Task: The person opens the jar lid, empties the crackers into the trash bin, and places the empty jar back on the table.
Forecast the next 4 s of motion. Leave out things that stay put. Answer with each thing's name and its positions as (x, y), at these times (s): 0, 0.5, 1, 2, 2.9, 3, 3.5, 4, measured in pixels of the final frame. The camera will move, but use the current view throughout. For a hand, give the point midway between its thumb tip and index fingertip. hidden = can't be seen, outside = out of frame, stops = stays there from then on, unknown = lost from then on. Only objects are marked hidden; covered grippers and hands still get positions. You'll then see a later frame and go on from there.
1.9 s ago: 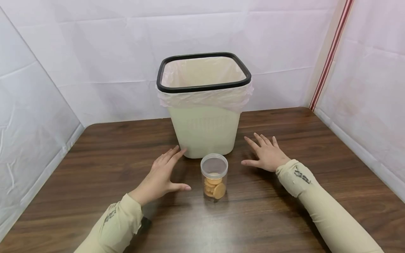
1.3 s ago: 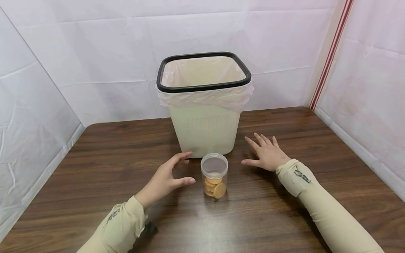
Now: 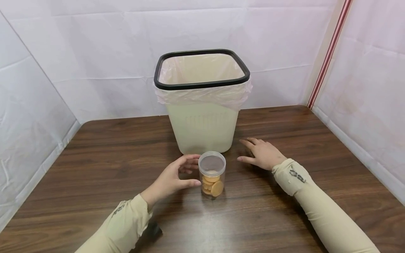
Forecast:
left hand: (198, 167) (201, 168) (206, 171) (205, 168) stops

